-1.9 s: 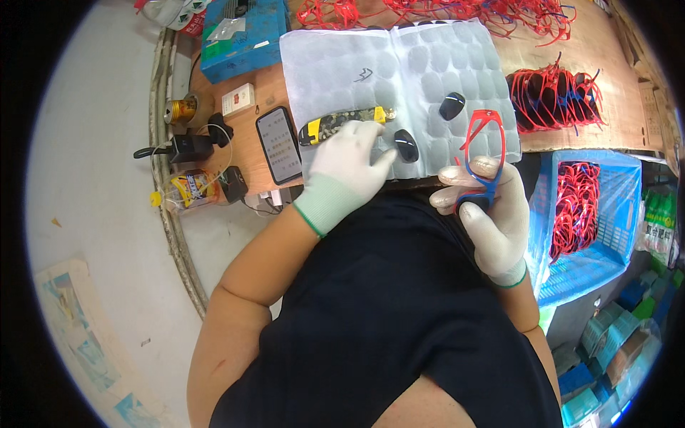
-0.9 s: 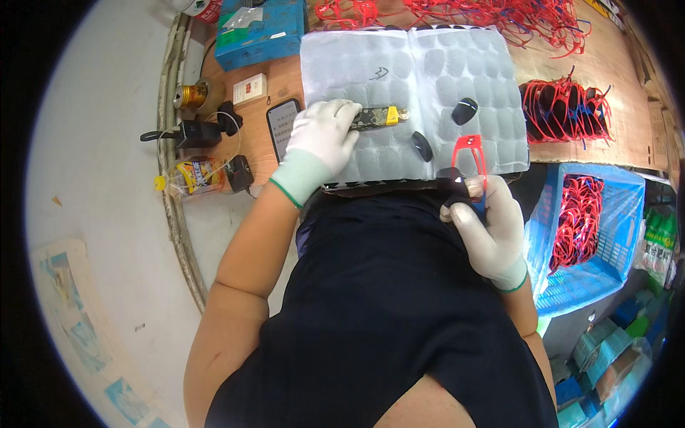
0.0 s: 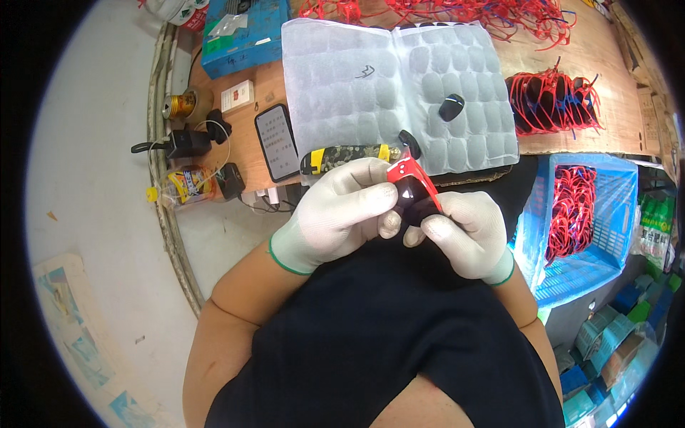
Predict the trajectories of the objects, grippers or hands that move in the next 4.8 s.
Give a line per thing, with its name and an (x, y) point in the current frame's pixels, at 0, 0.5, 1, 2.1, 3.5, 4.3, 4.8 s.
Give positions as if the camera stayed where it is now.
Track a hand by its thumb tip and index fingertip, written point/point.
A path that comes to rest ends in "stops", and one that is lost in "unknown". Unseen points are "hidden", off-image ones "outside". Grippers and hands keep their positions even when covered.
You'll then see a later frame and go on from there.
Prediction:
red and blue sunglasses frame: (425, 197) (423, 193) (429, 181) (451, 201) (609, 92) hidden hidden
red and blue sunglasses frame: hidden hidden hidden hidden hidden outside (420, 183)
dark sunglass lens: (413, 197) (414, 194) (419, 182) (443, 206) (607, 88) hidden hidden
left hand: (388, 188)/(405, 182) (397, 181)/(400, 186) (412, 201)/(408, 195) (429, 208)/(442, 203) (305, 30)/(302, 32) outside (394, 183)/(432, 156)
right hand: (426, 226)/(413, 227) (424, 222)/(414, 214) (422, 215)/(423, 196) (439, 230)/(452, 227) (603, 95)/(603, 97) (509, 123)/(510, 107) (467, 117)/(459, 105)

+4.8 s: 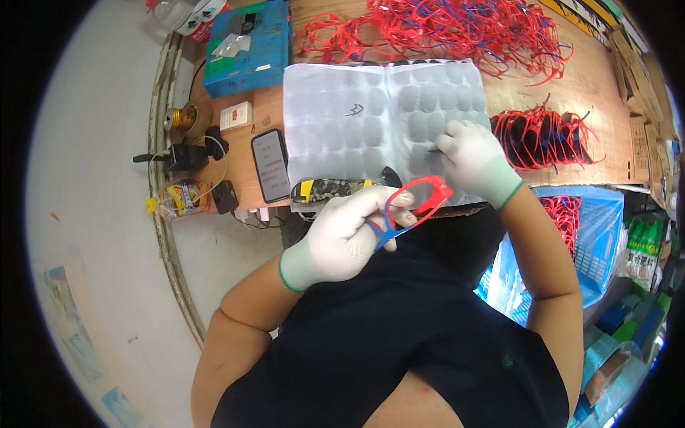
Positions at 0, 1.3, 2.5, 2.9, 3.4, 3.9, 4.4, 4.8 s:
red and blue sunglasses frame: (394, 223) (337, 169) (403, 223) (396, 219) (407, 216) (423, 263) (457, 210) (439, 207)
dark sunglass lens: (438, 150) (404, 205) (415, 227) (412, 218) (418, 215) (432, 263) (445, 235) hidden
dark sunglass lens: (392, 178) (392, 178) (392, 178) (392, 178) (392, 178) (392, 178) (397, 178) (408, 205)
left hand: (372, 221)/(406, 199) (338, 190)/(351, 159) (393, 237)/(397, 242) (391, 232)/(400, 227) (396, 238)/(415, 210) (401, 241)/(405, 227) (393, 185)/(384, 166) (409, 212)/(410, 188)
right hand: (448, 154)/(442, 143) (398, 232)/(405, 193) (442, 224)/(421, 233) (418, 236)/(414, 232) (413, 233)/(419, 230) (430, 275)/(435, 257) (447, 249)/(452, 197) (429, 229)/(424, 204)

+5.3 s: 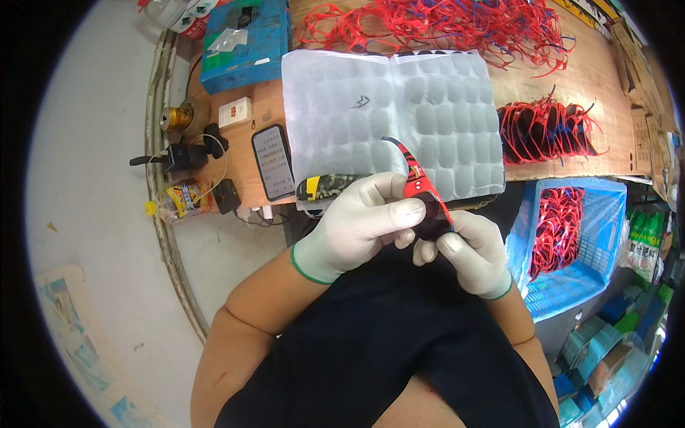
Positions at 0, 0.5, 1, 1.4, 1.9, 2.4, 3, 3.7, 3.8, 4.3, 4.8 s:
red and blue sunglasses frame: (441, 212) (433, 209) (440, 199) (447, 207) (420, 233) (482, 199) (588, 124) hidden hidden hidden hidden
camouflage tool with yellow tape: (335, 186) (335, 186) (335, 186) (335, 186) (335, 186) (342, 187) (350, 189) (346, 185) (347, 185) (332, 192) (295, 234)
dark sunglass lens: (429, 215) (425, 214) (430, 200) (430, 196) (408, 230) (478, 188) hidden hidden hidden hidden hidden
thin white paper sheet: (394, 123) (394, 123) (394, 123) (394, 123) (394, 123) (394, 123) (394, 123) (394, 123) (395, 130) (384, 121) (347, 118)
left hand: (417, 203)/(427, 203) (420, 194)/(421, 198) (423, 209)/(423, 203) (423, 214)/(419, 215) (402, 234)/(405, 227) (486, 191)/(470, 182) (380, 186)/(382, 174) (335, 200)/(339, 172) (336, 199)/(339, 172) (317, 213)/(317, 179) (293, 257)/(280, 224)
right hand: (441, 238)/(419, 234) (441, 237)/(430, 227) (440, 225)/(438, 218) (434, 226)/(444, 233) (425, 255)/(446, 254) (471, 221)/(482, 212) (586, 128)/(587, 124) (472, 177)/(488, 178) (469, 176)/(484, 179) (409, 170)/(411, 162) (363, 181)/(366, 170)

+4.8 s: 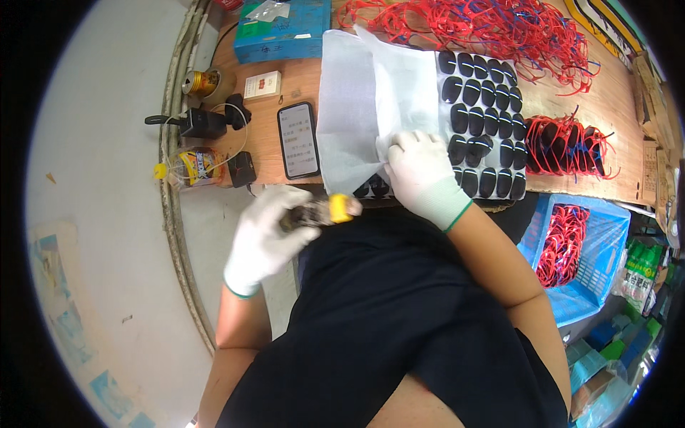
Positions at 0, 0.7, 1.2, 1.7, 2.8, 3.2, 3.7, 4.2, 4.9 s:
camouflage tool with yellow tape: (316, 213) (339, 158) (375, 139) (408, 166) (405, 171) stops
thin white paper sheet: (380, 105) (614, 256) (515, 278) (504, 274) (535, 282) stops
nested row of red sunglasses: (565, 147) (565, 147) (565, 147) (565, 147) (568, 154) (574, 149) (572, 137) (580, 142) (623, 260)
left hand: (313, 236)/(304, 199) (354, 173)/(361, 146) (444, 171)/(458, 153) (482, 199)/(496, 182) (573, 154)/(562, 129) (576, 127)/(567, 95) (546, 130)/(540, 106) (550, 124)/(555, 95) (618, 229)/(626, 214)
right hand: (391, 169)/(396, 158) (591, 292)/(594, 292) (500, 287)/(502, 281) (498, 264)/(495, 262) (603, 166)/(594, 162) (603, 166)/(590, 166) (586, 161)/(584, 161) (594, 179)/(594, 165) (618, 284)/(619, 282)

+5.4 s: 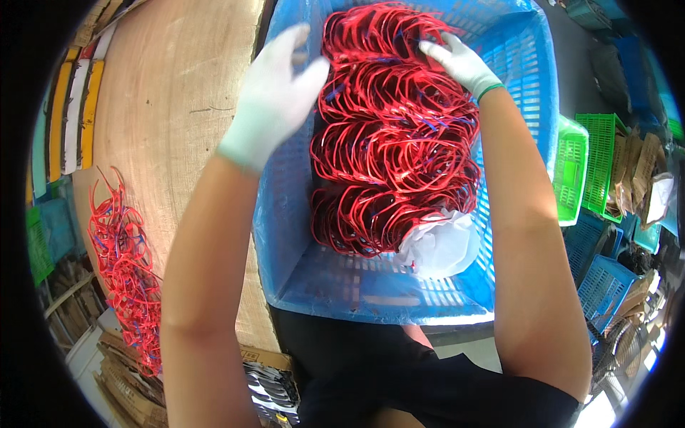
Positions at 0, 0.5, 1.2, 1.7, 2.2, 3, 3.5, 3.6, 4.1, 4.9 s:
nested row of red sunglasses: (385, 35) (370, 38) (375, 34) (356, 35) (375, 37) (372, 51) (372, 51) (372, 51) hidden hidden
left hand: (322, 64)/(293, 28) (243, 206)/(209, 168) (251, 207)/(214, 169) (249, 201)/(215, 165) (251, 201)/(215, 163) (244, 179)/(210, 152) (252, 367)/(243, 357) (270, 411)/(262, 406) (341, 417)/(343, 413) (345, 399)/(354, 399)
right hand: (422, 44)/(443, 36) (349, 49)/(356, 9) (323, 34)/(343, 3) (363, 33)/outside (417, 39)/(406, 21) (393, 243)/(397, 212) (352, 295)/(374, 279) (352, 288)/(373, 272) (277, 289)/(274, 249) (256, 268)/(239, 243)

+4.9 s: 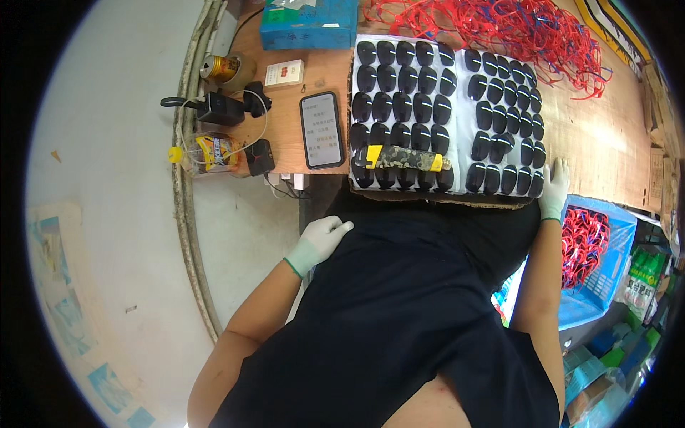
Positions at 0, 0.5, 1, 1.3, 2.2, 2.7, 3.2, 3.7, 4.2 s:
red and blue sunglasses frame: hidden hidden hidden hidden hidden hidden (367, 23) outside outside
dark sunglass lens: (472, 60) (472, 60) (472, 60) (472, 60) (472, 60) (472, 60) (472, 60) (468, 60) (511, 113)
left hand: (350, 225)/(337, 235) (352, 225)/(337, 235) (349, 211)/(333, 219) (346, 207)/(329, 221) (345, 204)/(330, 215) (352, 170)/(353, 159) (377, 8)/(373, 14) outside outside
right hand: (546, 166)/(558, 158) (545, 166)/(555, 159) (543, 164)/(553, 156) (556, 163)/(559, 159) (512, 153)/(513, 145) (538, 166)/(541, 154) (503, 96)/(504, 85) (466, 69)/(476, 58) (498, 111)/(498, 102)

